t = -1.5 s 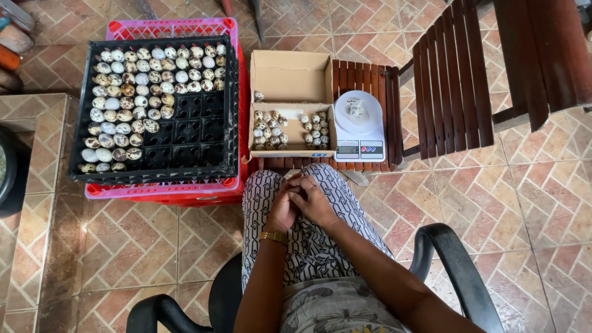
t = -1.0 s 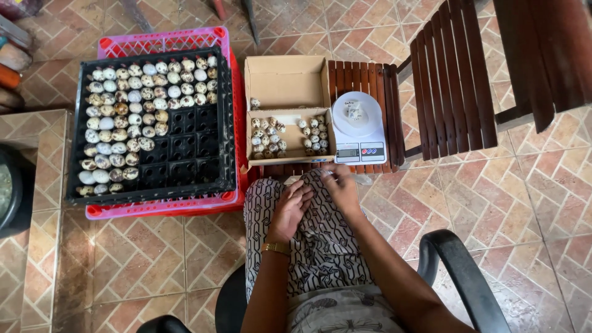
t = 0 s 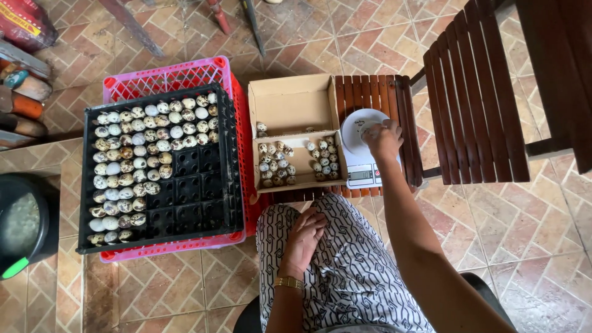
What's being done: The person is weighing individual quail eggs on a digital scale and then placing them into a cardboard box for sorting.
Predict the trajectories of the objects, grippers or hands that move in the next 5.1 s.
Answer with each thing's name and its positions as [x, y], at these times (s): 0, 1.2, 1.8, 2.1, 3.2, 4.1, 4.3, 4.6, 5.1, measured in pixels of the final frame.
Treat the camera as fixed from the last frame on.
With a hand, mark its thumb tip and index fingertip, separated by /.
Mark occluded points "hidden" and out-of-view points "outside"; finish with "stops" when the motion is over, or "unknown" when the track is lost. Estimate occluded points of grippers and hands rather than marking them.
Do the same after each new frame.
pale speckled quail egg: [367, 135] [297, 150] [292, 143] [293, 144] [278, 150] stops
left hand: [317, 225]/[315, 207] [314, 226]/[313, 207] [313, 219]/[315, 202] [312, 218]/[313, 202] [219, 223]/[221, 208] [175, 160]/[156, 151] [174, 161]/[156, 151] [172, 164]/[160, 152] [170, 165]/[160, 154]
right hand: [366, 134]/[372, 131] [292, 151]/[304, 147] [287, 146]/[296, 146] [290, 145]/[297, 141] [311, 212]/[309, 205] stops

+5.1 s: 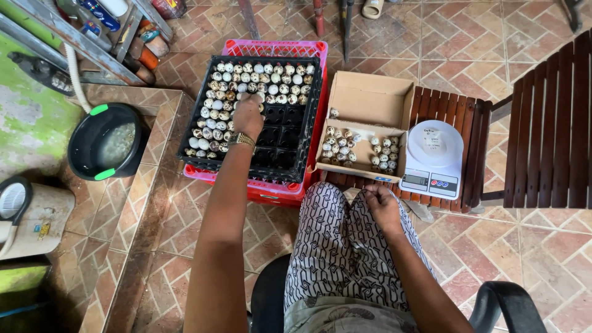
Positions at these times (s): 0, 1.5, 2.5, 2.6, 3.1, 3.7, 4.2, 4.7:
brown-spotted quail egg: hidden hidden hidden [278, 98] [454, 134] [442, 141] [437, 139] [438, 148]
dark-blotched cream quail egg: hidden hidden [232, 109] [235, 105] [347, 176] [337, 204] stops
left hand: [263, 115]/[259, 103] [268, 117]/[258, 112] [242, 102]/[236, 98] [245, 98]/[239, 94] [342, 174]/[349, 169] [330, 203]/[339, 197] [328, 202]/[339, 198] [331, 205]/[339, 202]
right hand: [368, 194]/[366, 188] [268, 109]/[267, 107] [266, 106]/[271, 97] [276, 109]/[280, 94] [448, 130]/[456, 129] [442, 146]/[448, 138] [439, 138]/[453, 129] [361, 202]/[366, 191]

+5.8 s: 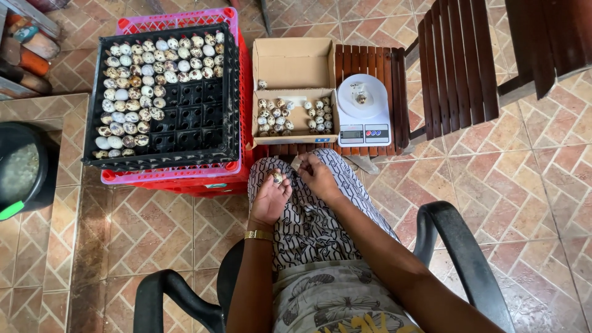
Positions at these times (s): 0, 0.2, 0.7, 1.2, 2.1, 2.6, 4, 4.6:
brown-spotted quail egg: [361, 98] [361, 98] [361, 98] [362, 90] [360, 91] [360, 89] [292, 112] [290, 111]
dark-blotched cream quail egg: [278, 178] [278, 177] [276, 172] [277, 165] stops
right hand: [298, 172]/[300, 159] [299, 166]/[300, 157] [379, 96]/[382, 97] [364, 91]/[374, 90] [363, 94]/[375, 89] [363, 93]/[374, 88] [291, 119]/[300, 117] [293, 116]/[297, 114]

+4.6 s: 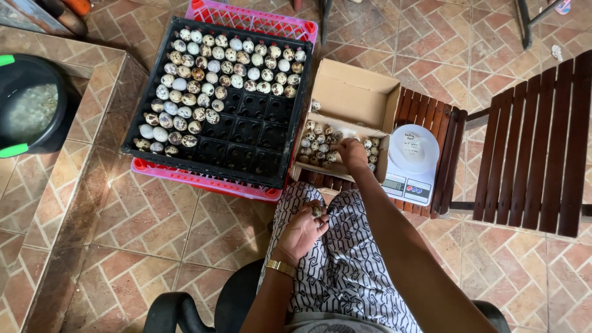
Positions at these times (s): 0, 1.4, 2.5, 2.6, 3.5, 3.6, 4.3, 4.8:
dark-blotched cream quail egg: [318, 211] [328, 211] [417, 151] [416, 150] [424, 159] stops
left hand: [312, 208]/[318, 204] [318, 214]/[326, 208] [323, 213]/[331, 201] [324, 213]/[331, 200] [325, 219]/[315, 224] [326, 220]/[316, 224] [324, 225]/[316, 227] [322, 224]/[315, 227]
right hand: [333, 149]/[337, 147] [326, 217]/[333, 212] [418, 152]/[426, 154] [417, 152]/[425, 154] [323, 223]/[327, 224] [312, 229]/[316, 227] [321, 231]/[323, 224] [320, 230]/[320, 222]

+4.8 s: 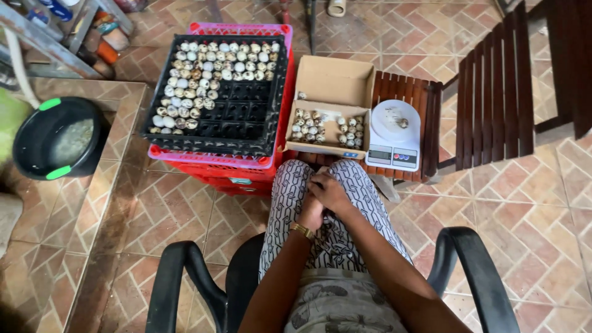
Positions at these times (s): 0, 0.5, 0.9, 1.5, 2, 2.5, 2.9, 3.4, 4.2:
left hand: [313, 188]/[308, 194] [313, 187]/[311, 192] [314, 186]/[315, 191] [322, 188]/[324, 193] [323, 189]/[328, 194] [326, 183]/[330, 193] [324, 181]/[330, 189] [331, 180]/[334, 186] [333, 177]/[336, 183]
right hand: [307, 187]/[309, 183] [310, 188]/[310, 186] [310, 186]/[311, 186] [312, 184]/[312, 184] [311, 181]/[311, 182] [342, 158]/[339, 156] [411, 123]/[414, 126] [403, 120]/[413, 115] [402, 119]/[414, 116]

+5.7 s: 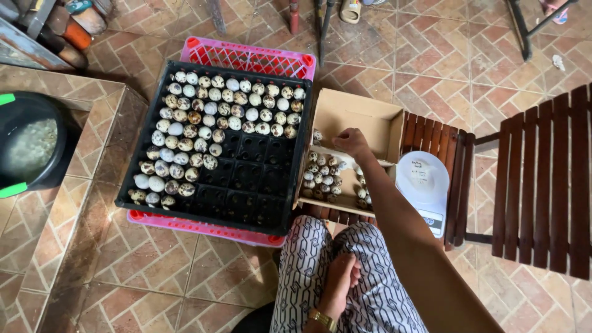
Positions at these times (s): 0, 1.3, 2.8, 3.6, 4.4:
dark-blotched cream quail egg: [335, 142] [320, 126] [329, 130] stops
left hand: [353, 257]/[360, 267] [355, 250]/[360, 264] [344, 277]/[351, 270] [241, 155]/[230, 143] [231, 146]/[231, 143]
right hand: [333, 140]/[336, 140] [327, 122]/[325, 127] [344, 229]/[340, 226] stops

